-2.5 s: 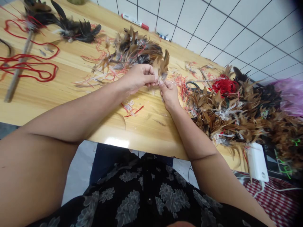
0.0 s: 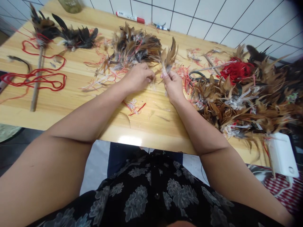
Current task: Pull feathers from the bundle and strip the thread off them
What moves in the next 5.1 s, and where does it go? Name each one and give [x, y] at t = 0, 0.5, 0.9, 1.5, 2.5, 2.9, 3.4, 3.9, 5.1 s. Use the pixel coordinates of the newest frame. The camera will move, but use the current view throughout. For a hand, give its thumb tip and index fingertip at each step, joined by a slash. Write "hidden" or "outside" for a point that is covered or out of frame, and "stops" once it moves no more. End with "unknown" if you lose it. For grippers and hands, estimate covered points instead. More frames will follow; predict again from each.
small brown feather bundle: [168, 61] [167, 61] [161, 65] [159, 65] [163, 63] [166, 63] [174, 62] [173, 61] [166, 65]
left hand: [149, 81]/[152, 80] [153, 58]/[143, 61] [162, 59]/[146, 63] [163, 58]/[145, 60] [157, 78]/[155, 74] [159, 75]/[154, 73] [163, 84]/[158, 81] [162, 74]/[155, 75] [156, 76]/[159, 77]
right hand: [157, 66]/[157, 76] [157, 68]/[159, 79] [153, 73]/[157, 83] [148, 74]/[157, 84] [150, 69]/[162, 81] [149, 67]/[160, 79] [158, 63]/[163, 76] [156, 67]/[162, 78] [147, 74]/[160, 84]

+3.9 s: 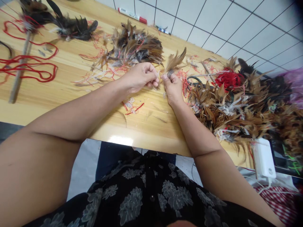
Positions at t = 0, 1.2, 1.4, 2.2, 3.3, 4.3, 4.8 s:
small brown feather bundle: [173, 64] [167, 67] [166, 65] [161, 69] [180, 61] [163, 68] [162, 69]
left hand: [162, 76]/[155, 76] [155, 77]/[158, 78] [149, 64]/[150, 61] [157, 80]/[153, 81] [155, 81]/[157, 81] [154, 80]/[152, 80] [158, 79]/[154, 76]
right hand: [156, 68]/[161, 79] [148, 74]/[159, 85] [151, 71]/[161, 84] [153, 82]/[154, 86] [168, 64]/[164, 77] [157, 74]/[161, 84] [152, 76]/[158, 84]

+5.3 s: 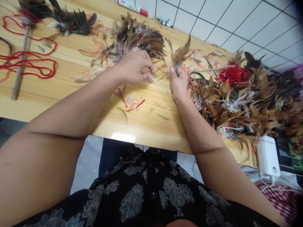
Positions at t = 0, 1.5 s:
small brown feather bundle: [179, 56] [163, 66]
right hand: [168, 64]/[164, 73] [151, 73]/[160, 82]

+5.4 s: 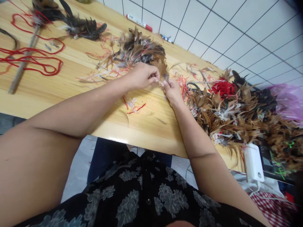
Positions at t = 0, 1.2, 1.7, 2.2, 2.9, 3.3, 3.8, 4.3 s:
small brown feather bundle: [162, 71] [175, 69] [161, 72] [158, 66] [160, 66] [156, 62] stops
left hand: [156, 81]/[157, 82] [153, 68]/[153, 66] [162, 86]/[162, 86] [161, 77]/[152, 80] [166, 79]/[154, 78] [165, 72]/[154, 75] [168, 71]/[155, 76] [168, 71]/[155, 78]
right hand: [159, 78]/[162, 87] [159, 72]/[165, 84] [160, 85]/[156, 84] [154, 82]/[151, 85] [151, 73]/[157, 85] [153, 73]/[156, 82] [150, 73]/[159, 84] [152, 69]/[158, 83]

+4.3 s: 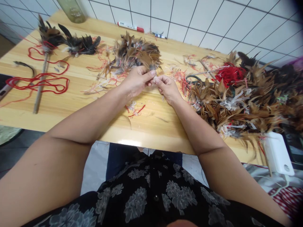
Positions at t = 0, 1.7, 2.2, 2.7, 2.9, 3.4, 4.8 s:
small brown feather bundle: [150, 63] [157, 73] [156, 78] [171, 64] [176, 63] [172, 61] [172, 60]
pile of red and white thread scraps: [107, 83] [107, 83] [107, 83] [107, 83] [107, 83] [120, 80] hidden
left hand: [162, 69]/[151, 78] [157, 84]/[153, 84] [160, 83]/[158, 83] [121, 64]/[121, 59] [127, 62]/[123, 54] [121, 88]/[120, 73] [106, 72]/[108, 70]
right hand: [145, 70]/[155, 83] [153, 88]/[159, 89] [159, 87]/[158, 89] [163, 75]/[167, 80] [167, 73]/[169, 78] [161, 66]/[165, 79] [165, 66]/[164, 80]

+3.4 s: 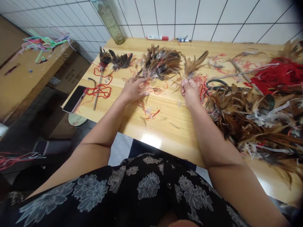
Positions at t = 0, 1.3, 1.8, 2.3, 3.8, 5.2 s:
small brown feather bundle: [191, 67] [190, 67] [189, 69] [185, 70] [169, 80] [168, 79]
pile of red and white thread scraps: [141, 90] hidden [119, 91] stops
left hand: [144, 93]/[144, 81] [135, 80]/[136, 79] [153, 89]/[154, 88] [157, 99]/[158, 99] [164, 92]/[163, 94] [171, 90]/[163, 93]
right hand: [179, 73]/[183, 85] [182, 74]/[181, 86] [178, 76]/[181, 87] [177, 78]/[178, 89] [163, 92]/[166, 97] [162, 92]/[167, 100]

